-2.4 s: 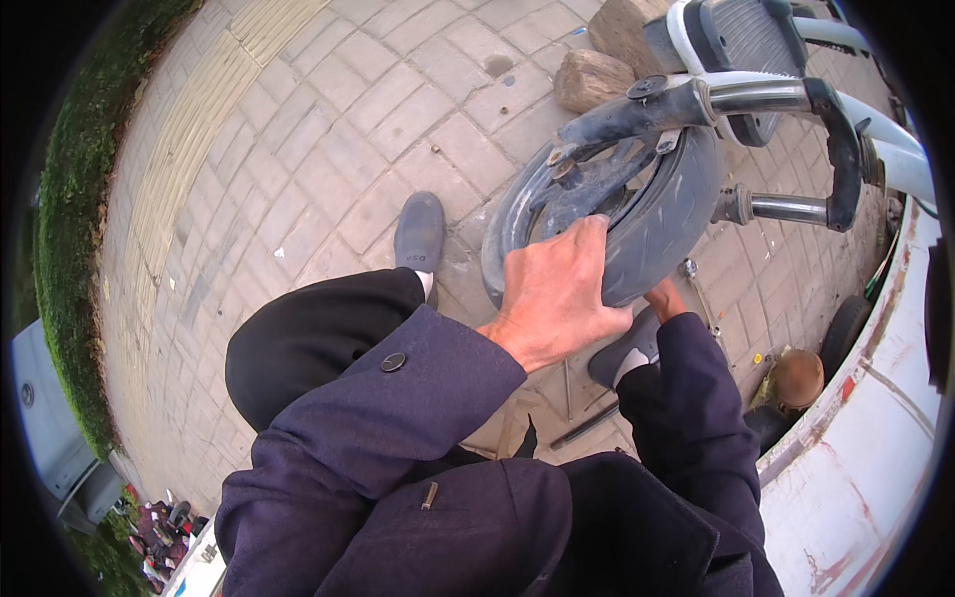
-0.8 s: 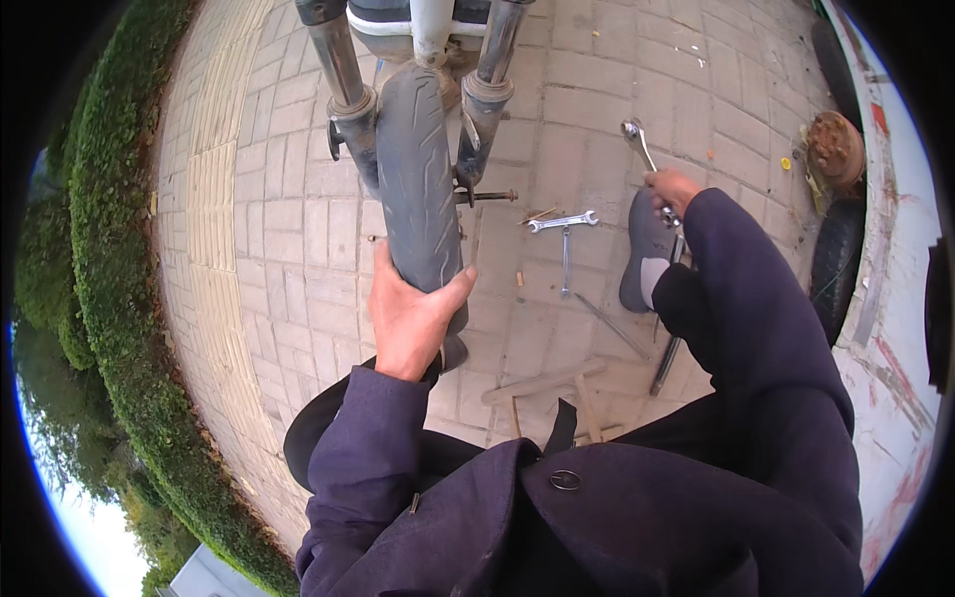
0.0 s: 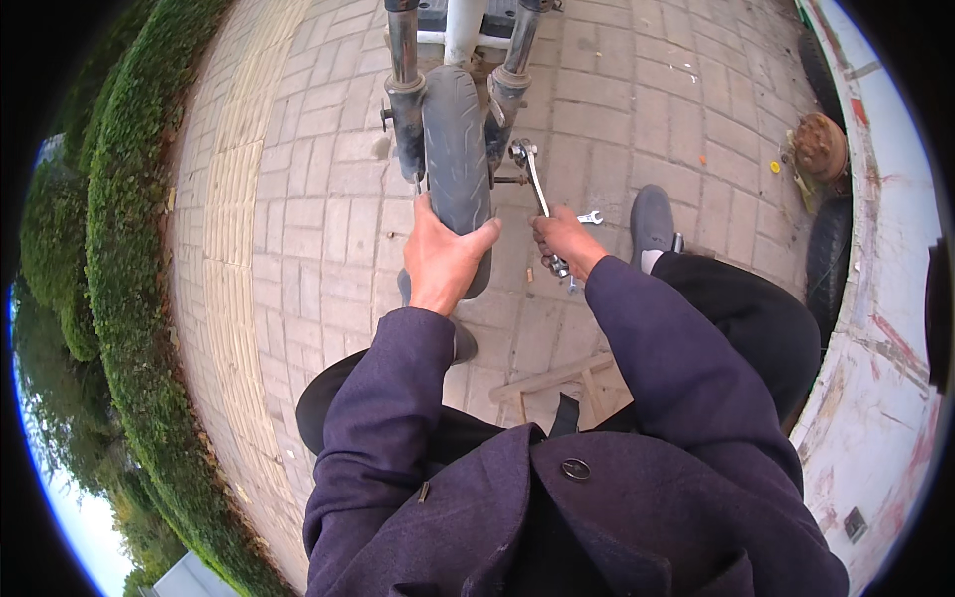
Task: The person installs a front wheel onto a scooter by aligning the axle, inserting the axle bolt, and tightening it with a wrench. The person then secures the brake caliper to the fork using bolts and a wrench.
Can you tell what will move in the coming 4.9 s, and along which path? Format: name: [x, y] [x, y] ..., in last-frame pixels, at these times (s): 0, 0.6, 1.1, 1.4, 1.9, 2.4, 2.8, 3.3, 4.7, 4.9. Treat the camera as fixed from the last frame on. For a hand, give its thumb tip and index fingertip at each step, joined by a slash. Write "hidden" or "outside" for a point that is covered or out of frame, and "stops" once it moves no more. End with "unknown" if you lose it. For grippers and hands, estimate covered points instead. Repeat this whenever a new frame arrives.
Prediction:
scooter wheel with gray tire: [457, 167] [463, 175] [455, 174] [459, 174] [458, 174] [445, 156] [471, 177] [485, 182] [523, 185] [528, 184]
chrome ratchet wrench: [539, 201] [536, 211] [531, 211] [536, 207] [557, 228] [547, 279] stops
long axle bolt: [510, 181] hidden hidden hidden hidden hidden [490, 195] hidden hidden hidden
scooter front fork: [457, 75] [421, 74] [419, 80] [420, 80] [421, 80] [413, 83] [478, 60] [458, 65] stops
left hand: [497, 223]/[440, 197] [522, 223]/[460, 199] [519, 222]/[458, 197] [519, 222]/[460, 198] [521, 223]/[461, 198] [477, 231]/[433, 196] [381, 173]/[373, 170] [447, 208]/[455, 218] [400, 235]/[392, 248] [391, 234]/[387, 240]
right hand: [532, 222]/[536, 225] [551, 217]/[552, 219] [546, 212]/[552, 216] [548, 215]/[551, 214] [564, 228]/[563, 230] [507, 203]/[509, 176] [491, 199]/[507, 191] [515, 189]/[514, 182] [511, 175]/[529, 180] [520, 180]/[532, 181]

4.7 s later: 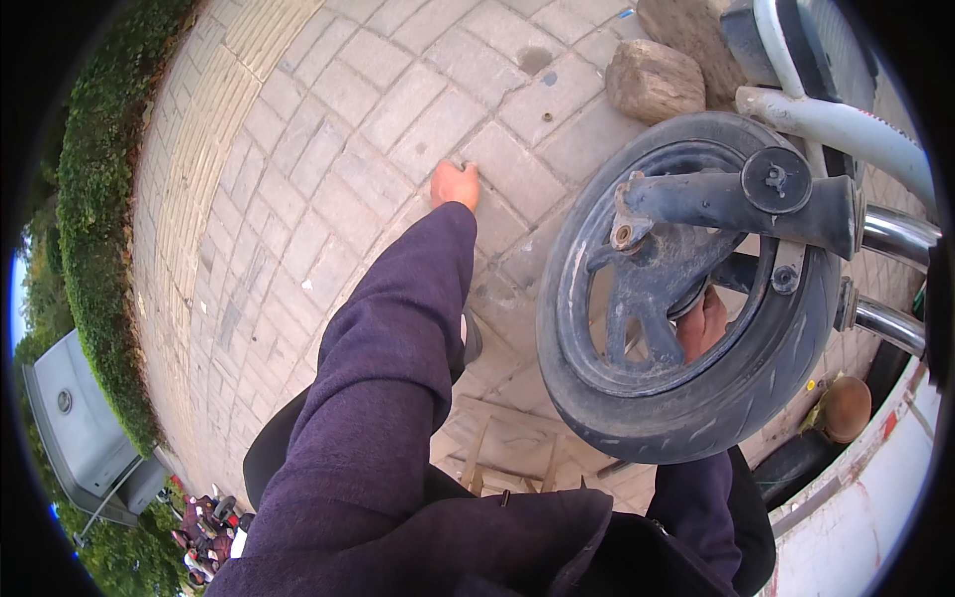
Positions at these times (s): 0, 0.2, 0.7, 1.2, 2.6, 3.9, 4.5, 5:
scooter wheel with gray tire: [683, 284] [682, 279] [650, 220] [665, 221] [643, 218] [641, 215] [649, 227] [662, 243]
small metal spacer sleeve: [461, 166] [458, 161] [564, 390] [536, 516] outside outside [561, 281] [613, 236]
left hand: [474, 166]/[451, 171] [466, 162]/[454, 163] [554, 338]/[529, 304] [551, 463]/[526, 448] [571, 544]/[557, 511] [505, 568]/[523, 513] [554, 259]/[552, 251] [604, 230]/[601, 226]
right hand: [693, 279]/[683, 271] [687, 278]/[680, 269] [662, 250]/[663, 236] [665, 247]/[665, 237] [655, 245]/[655, 239] [656, 234]/[657, 228] [664, 244]/[660, 232] [670, 260]/[663, 247]

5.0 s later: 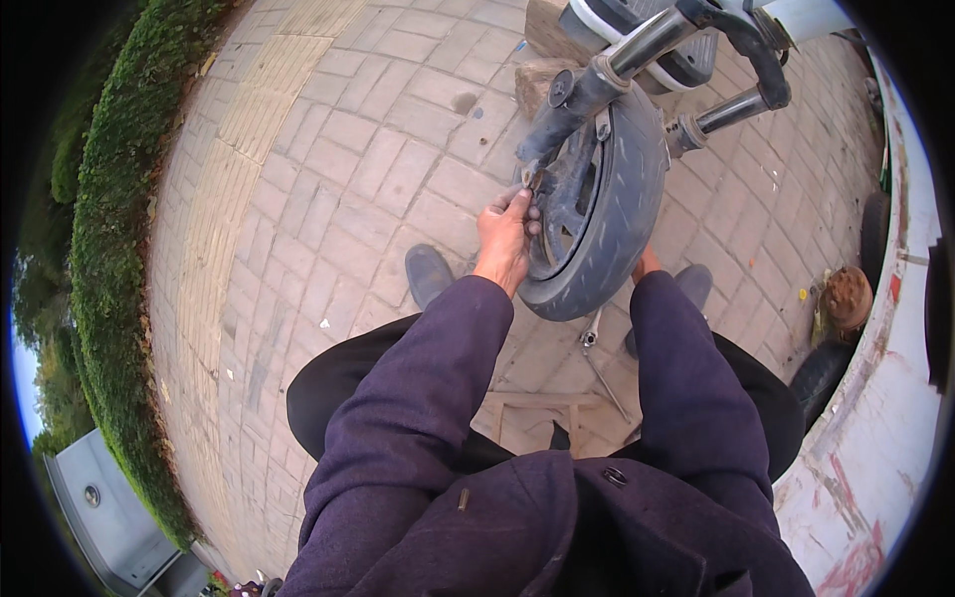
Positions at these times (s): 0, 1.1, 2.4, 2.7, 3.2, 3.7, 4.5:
right hand: [603, 211]/[598, 206] [601, 191]/[594, 187] [597, 228]/[614, 201] stops

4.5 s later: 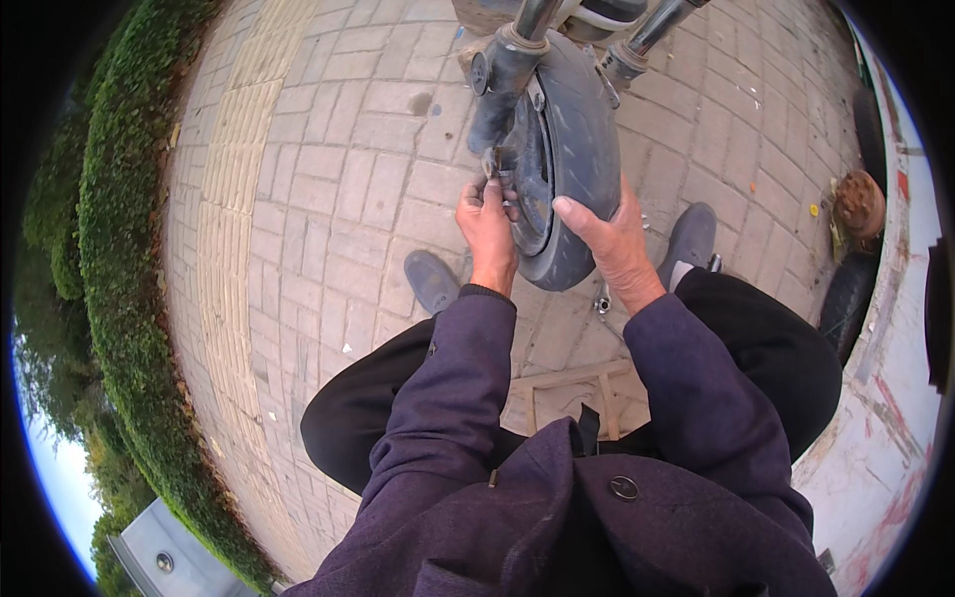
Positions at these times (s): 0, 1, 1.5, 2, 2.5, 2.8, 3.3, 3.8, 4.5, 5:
right hand: [557, 202]/[575, 162] [559, 201]/[576, 163] [563, 198]/[589, 167] [571, 196]/[608, 164] [588, 182]/[612, 149] [586, 181]/[611, 146] [588, 183]/[611, 149] [579, 185]/[607, 154] [589, 179]/[613, 150] [595, 173]/[618, 150]

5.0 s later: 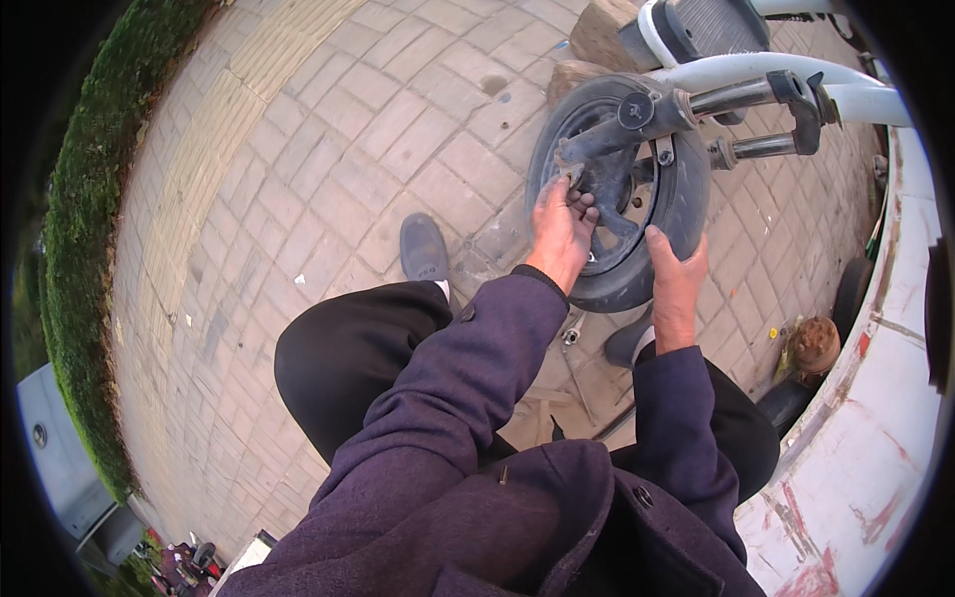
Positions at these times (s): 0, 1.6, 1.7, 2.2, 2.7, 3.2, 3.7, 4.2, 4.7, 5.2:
chrome ratchet wrench: hidden hidden hidden hidden hidden hidden hidden [558, 335] [615, 283] [684, 213]
left hand: [561, 177]/[564, 177] [573, 180]/[581, 183] [572, 181]/[582, 184] [572, 182]/[585, 184] [573, 184]/[587, 186] [573, 184]/[585, 186] [564, 184]/[575, 189] [546, 185]/[560, 192] stops
right hand: [654, 226]/[672, 216] [682, 219]/[686, 207] [682, 219]/[687, 206] [686, 219]/[688, 204] [691, 215]/[692, 200] [692, 213]/[692, 199] [729, 217]/[701, 213] [571, 317]/[585, 331] [580, 311]/[583, 317] [677, 224]/[660, 237]

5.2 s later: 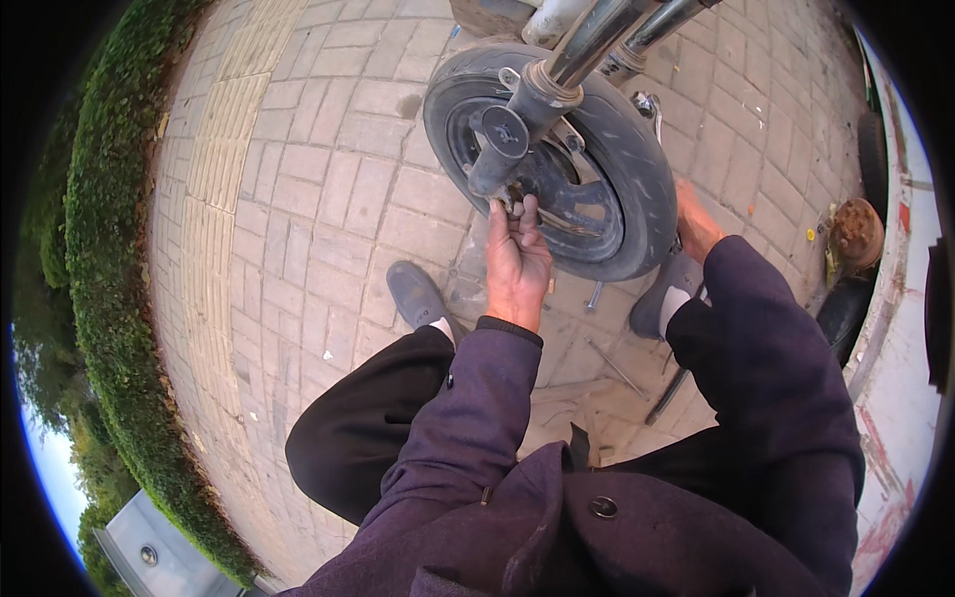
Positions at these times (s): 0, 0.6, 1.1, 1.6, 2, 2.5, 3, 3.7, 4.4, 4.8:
chrome ratchet wrench: [658, 149] [658, 237] [662, 256] [656, 267] [649, 275] [641, 272] [627, 202] [603, 203] [617, 209] [619, 213]
left hand: [488, 203]/[503, 202] [482, 195]/[496, 196] [480, 203]/[495, 200] [479, 200]/[493, 198] [476, 197]/[494, 196] [471, 196]/[482, 188] [464, 197]/[477, 184] [456, 190]/[470, 178] stops
right hand: [651, 169]/[640, 190] [633, 204]/[617, 225] [628, 202]/[617, 222] [622, 209]/[615, 230] [616, 219]/[606, 238] [609, 214]/[595, 234] [614, 208]/[607, 230] [601, 219]/[607, 235] stops

